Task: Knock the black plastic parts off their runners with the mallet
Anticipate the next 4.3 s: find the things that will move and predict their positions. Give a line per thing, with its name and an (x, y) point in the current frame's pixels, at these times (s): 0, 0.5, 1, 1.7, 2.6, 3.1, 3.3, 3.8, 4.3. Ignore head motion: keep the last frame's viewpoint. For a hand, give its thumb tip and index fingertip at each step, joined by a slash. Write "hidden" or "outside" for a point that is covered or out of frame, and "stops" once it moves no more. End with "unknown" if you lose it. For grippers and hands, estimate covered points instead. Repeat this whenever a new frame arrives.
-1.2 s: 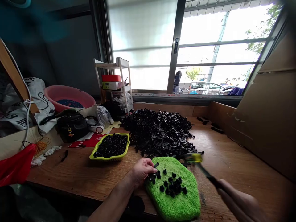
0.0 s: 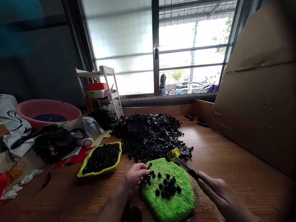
yellow-headed mallet: (184, 165) (188, 172) (182, 173) (184, 160) (185, 171) (185, 174) (185, 174) (177, 185) (184, 175)
black plastic runner with parts: (147, 175) (150, 173) (151, 177) (151, 177) (150, 173) (155, 178) (157, 179) (156, 180) (154, 177)
left hand: (153, 171)/(148, 171) (155, 169)/(154, 168) (155, 174)/(155, 173) (155, 174)/(155, 173) (156, 169)/(152, 165) (161, 171)/(154, 168) (163, 172)/(154, 168) (162, 171)/(153, 168) (157, 168)/(150, 167)
right hand: (199, 180)/(194, 182) (206, 189)/(201, 195) (198, 189)/(191, 183) (194, 176)/(190, 182) (198, 185)/(198, 197) (199, 188)/(194, 193) (198, 188)/(196, 196) (198, 198)/(195, 201) (202, 195)/(194, 194)

